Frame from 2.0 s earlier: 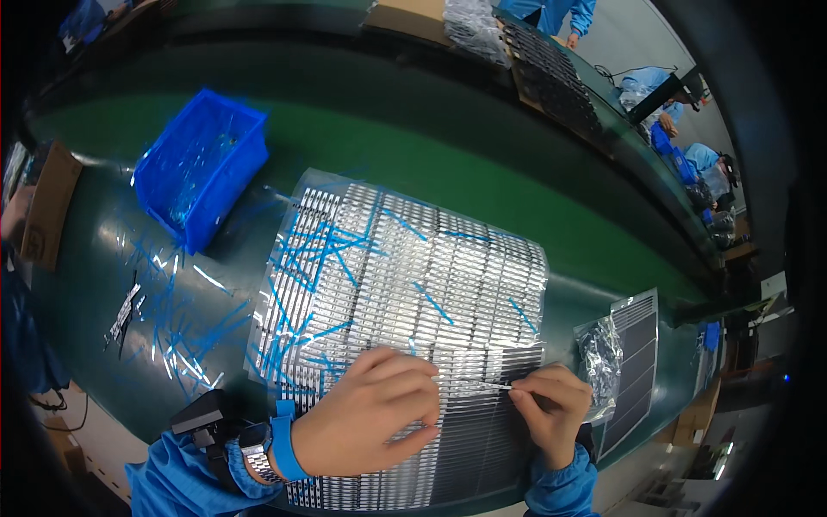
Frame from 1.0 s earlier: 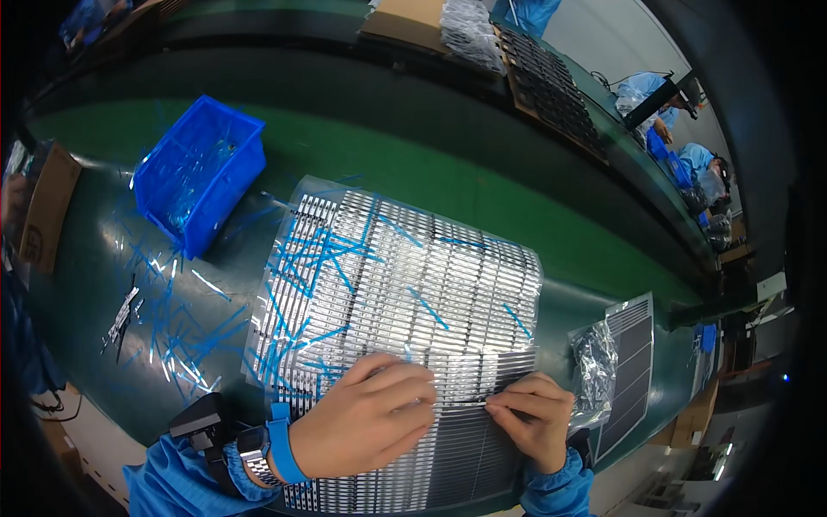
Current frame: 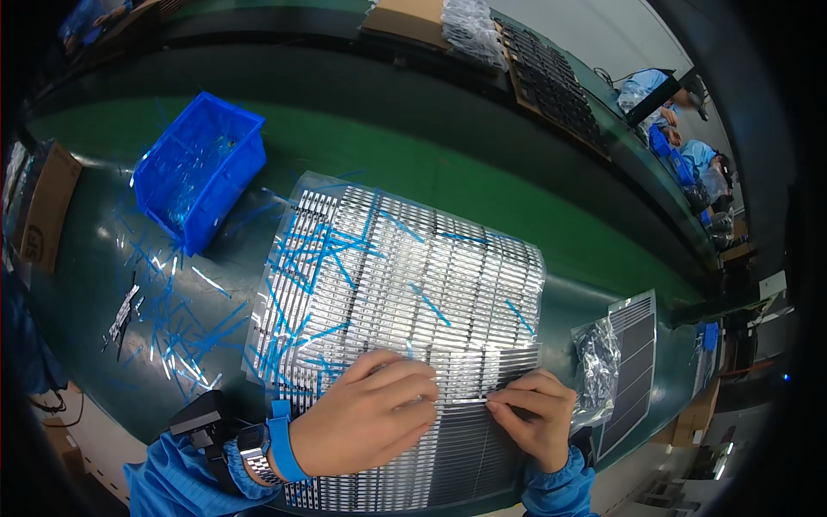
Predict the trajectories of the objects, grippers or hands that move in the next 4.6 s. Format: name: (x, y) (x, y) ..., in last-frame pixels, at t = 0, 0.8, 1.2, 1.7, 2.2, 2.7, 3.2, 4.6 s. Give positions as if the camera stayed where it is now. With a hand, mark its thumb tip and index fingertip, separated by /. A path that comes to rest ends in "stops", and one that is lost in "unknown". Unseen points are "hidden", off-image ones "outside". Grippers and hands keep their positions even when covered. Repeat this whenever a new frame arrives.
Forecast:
left hand: (429, 432)/(426, 424) (424, 435)/(448, 409) (420, 432)/(447, 407) (422, 435)/(453, 406) (432, 435)/(457, 406) (434, 449)/(463, 404) stops
right hand: (488, 405)/(492, 393) (486, 407)/(489, 395) (485, 405)/(488, 394) (483, 406)/(487, 395) (484, 406)/(487, 394) (483, 405)/(487, 393) (489, 404)/(491, 394) (487, 395)/(498, 377)

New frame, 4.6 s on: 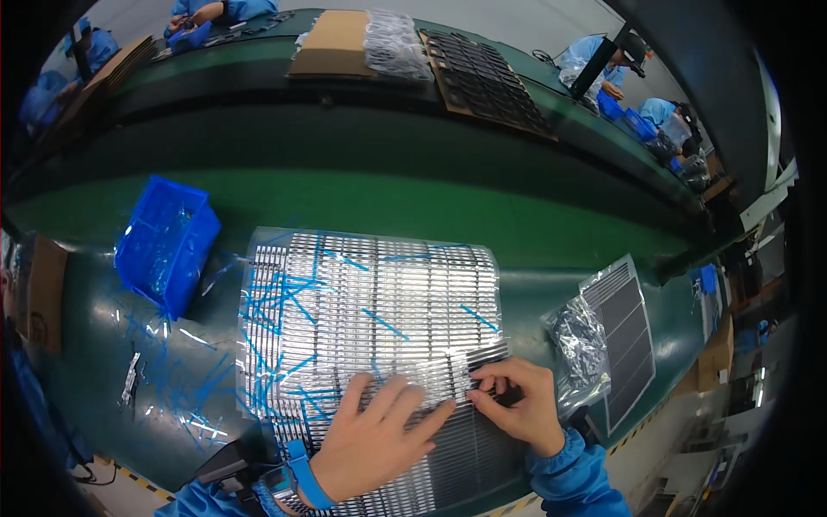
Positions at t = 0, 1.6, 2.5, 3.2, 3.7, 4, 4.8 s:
thin silver adhesive strip: hidden hidden hidden (424, 414) (429, 392) (425, 403) (441, 435)
thin black strip bundle: hidden hidden hidden (421, 410) (423, 389) (411, 404) hidden
left hand: (431, 450)/(448, 406) (132, 373)/(127, 368) (385, 396)/(387, 392) (411, 418)/(411, 409) (411, 414)/(413, 403) (414, 412)/(413, 399) (437, 454)/(429, 443)

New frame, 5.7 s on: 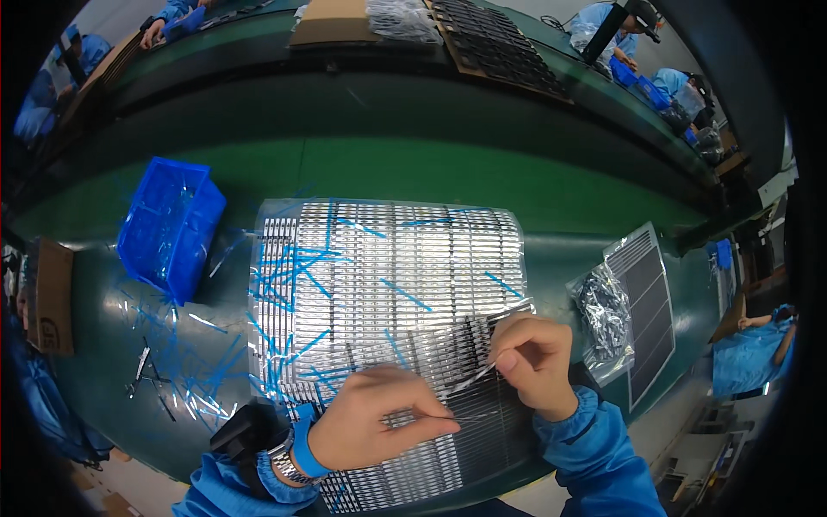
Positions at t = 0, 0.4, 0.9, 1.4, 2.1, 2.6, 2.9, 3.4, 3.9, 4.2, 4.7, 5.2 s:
thin silver adhesive strip: (470, 379) (485, 336) (449, 382) (445, 389) (446, 388) (452, 391) (444, 395) (444, 392) (451, 405) (453, 398) (457, 383) (448, 388)
thin black strip bundle: hidden (383, 324) (345, 329) stops
left hand: (456, 428)/(439, 419) (385, 345)/(369, 346) (434, 407)/(428, 375) (430, 406)/(427, 399) (430, 407)/(431, 398) (433, 406)/(433, 395) (432, 403)/(427, 395) (433, 400)/(429, 391) (440, 418)/(437, 407) (443, 433)/(442, 421) (428, 413)/(427, 406) (426, 405)/(418, 406)
right hand: (492, 355)/(491, 355) (515, 325)/(510, 326) (467, 376)/(468, 367) (460, 390)/(458, 379) (448, 403)/(446, 379) (449, 400)/(450, 379) (451, 401)/(451, 385) (450, 397)/(447, 383) (453, 406)/(450, 392) (454, 399)/(453, 387) (458, 390)/(450, 374) (464, 381)/(467, 367)

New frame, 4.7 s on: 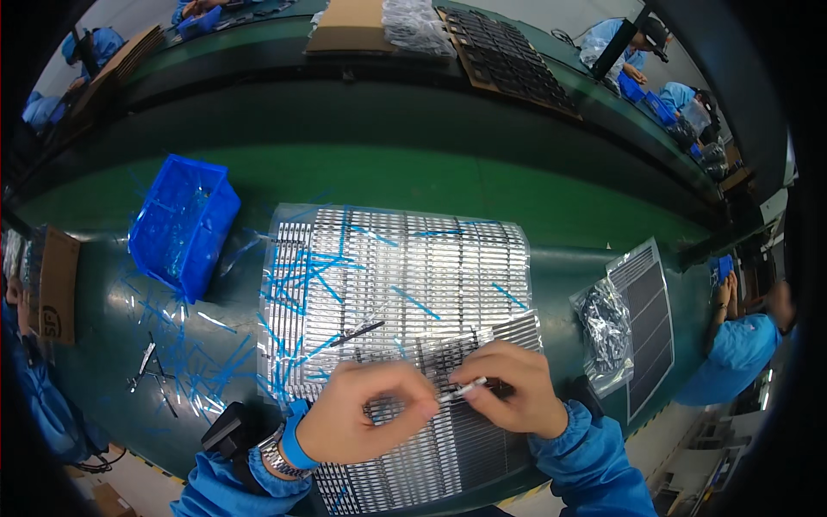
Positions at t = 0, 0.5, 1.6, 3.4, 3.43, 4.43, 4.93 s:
thin silver adhesive strip: (461, 390) (453, 394) (466, 353) (481, 393) (482, 395) (475, 410) (474, 417)
left hand: (433, 418)/(432, 411) (430, 411)/(423, 411) (146, 282)/(134, 249) (433, 444)/(447, 399) (432, 441)/(446, 398) (452, 428)/(433, 419) (453, 434)/(435, 426)
right hand: (462, 397)/(455, 381) (468, 388)/(472, 375) (485, 352)/(489, 346) (507, 385)/(511, 377) (506, 386)/(510, 378) (488, 406)/(495, 393) (491, 412)/(494, 399)

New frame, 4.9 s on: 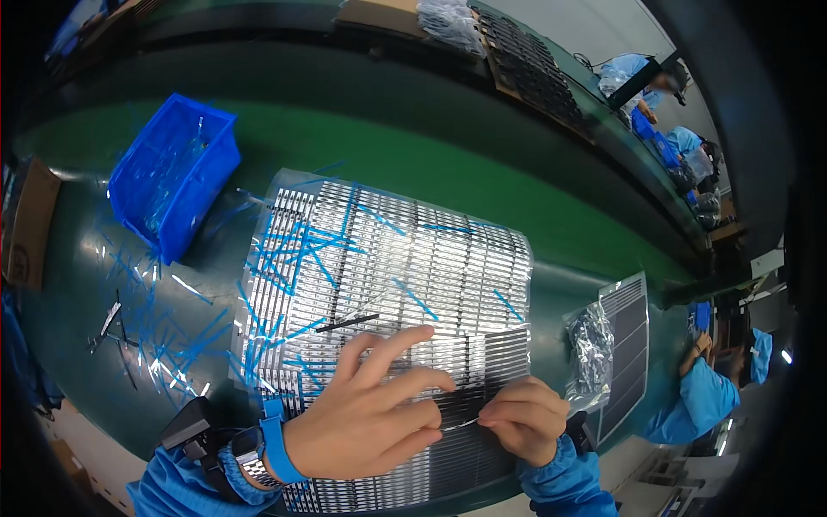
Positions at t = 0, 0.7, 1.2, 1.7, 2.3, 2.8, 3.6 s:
thin silver adhesive strip: (459, 425) (462, 421) (461, 396) stops
left hand: (437, 441)/(418, 432) (436, 443)/(419, 424) (423, 428)/(420, 411) stops
right hand: (473, 422)/(480, 409) (478, 421)/(489, 411) (490, 392)/(495, 384) stops

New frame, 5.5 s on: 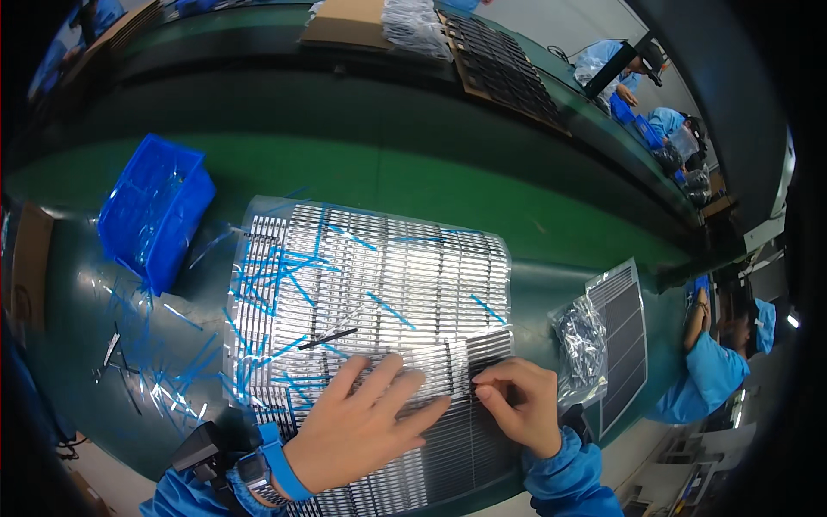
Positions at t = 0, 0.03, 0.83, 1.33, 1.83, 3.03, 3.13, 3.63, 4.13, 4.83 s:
thin black strip bundle: (328, 339) (328, 339) (335, 339) (342, 344) hidden (376, 373) stops
left hand: (417, 447)/(448, 405) (417, 447)/(448, 406) (339, 350)/(336, 336) (334, 345)/(325, 347) (355, 370)/(359, 362) (412, 425)/(419, 409) (412, 425)/(419, 412) (415, 426)/(412, 422) (413, 426)/(411, 422) (420, 451)/(424, 438)
right hand: (475, 392)/(479, 379) (475, 390)/(481, 378) (469, 387)/(481, 372) (470, 381)/(474, 361) (452, 373)/(455, 360) (423, 411)/(421, 400) (417, 419)/(416, 409) (430, 417)/(428, 408) stops

